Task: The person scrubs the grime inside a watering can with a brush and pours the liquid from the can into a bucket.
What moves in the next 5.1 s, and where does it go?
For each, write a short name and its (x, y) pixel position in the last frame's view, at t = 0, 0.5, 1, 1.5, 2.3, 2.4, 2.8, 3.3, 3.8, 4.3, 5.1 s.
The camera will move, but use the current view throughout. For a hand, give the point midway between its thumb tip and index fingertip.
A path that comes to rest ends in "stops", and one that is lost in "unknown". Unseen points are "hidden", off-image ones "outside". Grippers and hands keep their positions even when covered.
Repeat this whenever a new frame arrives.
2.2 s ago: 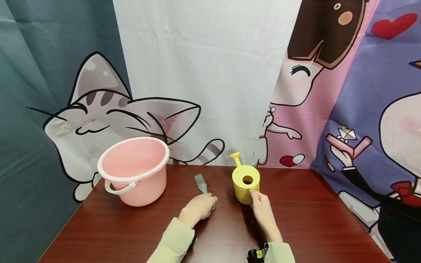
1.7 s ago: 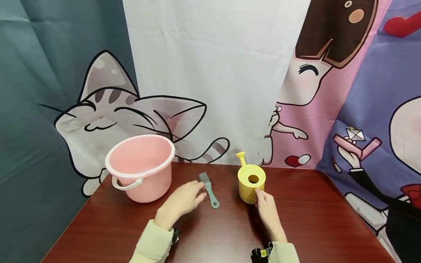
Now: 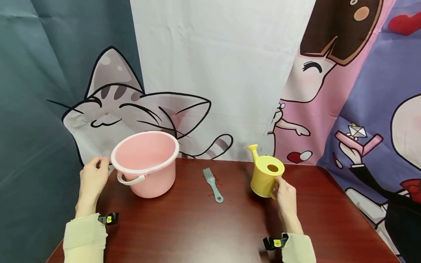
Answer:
yellow watering can: (266, 176) (266, 173) (258, 172) (243, 162) (231, 151) (230, 150) (226, 142) (213, 132) (197, 126) (183, 125) (174, 124)
left hand: (105, 160) (109, 156) (115, 153) stops
right hand: (279, 185) (280, 182) (271, 180) (256, 172) (243, 160) (242, 159) (235, 152) (221, 143) (201, 139) (182, 141) (172, 141)

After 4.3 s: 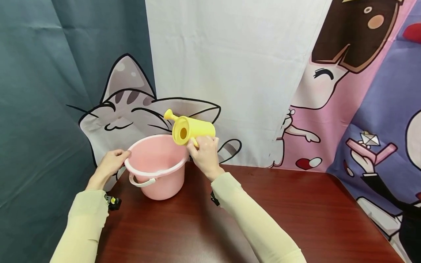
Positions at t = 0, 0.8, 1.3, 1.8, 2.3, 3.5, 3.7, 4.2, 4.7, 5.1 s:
yellow watering can: (193, 131) (185, 130) (179, 130) (176, 129) (175, 128) (173, 127) (172, 127) (167, 128) stops
right hand: (193, 146) (182, 146) (177, 146) (174, 147) (173, 146) (173, 146) (172, 146) (168, 146) (166, 147) (171, 144)

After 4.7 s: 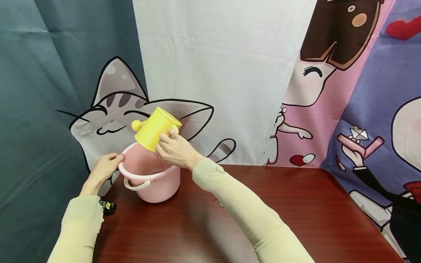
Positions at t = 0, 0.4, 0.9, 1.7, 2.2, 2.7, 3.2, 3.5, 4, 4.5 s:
yellow watering can: (158, 129) (160, 128) (154, 127) (147, 126) (144, 128) (141, 127) (144, 130) (148, 132) (155, 130) (162, 123)
right hand: (159, 149) (165, 145) (164, 144) (164, 136) (164, 135) (162, 133) (163, 137) (166, 140) (170, 142) (172, 143)

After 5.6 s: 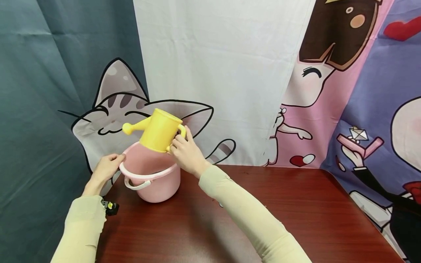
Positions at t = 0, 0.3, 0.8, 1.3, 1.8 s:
yellow watering can: (160, 131) (172, 127) (184, 132) (204, 138) (234, 146)
right hand: (170, 149) (172, 149) (178, 150) (202, 150) (233, 157)

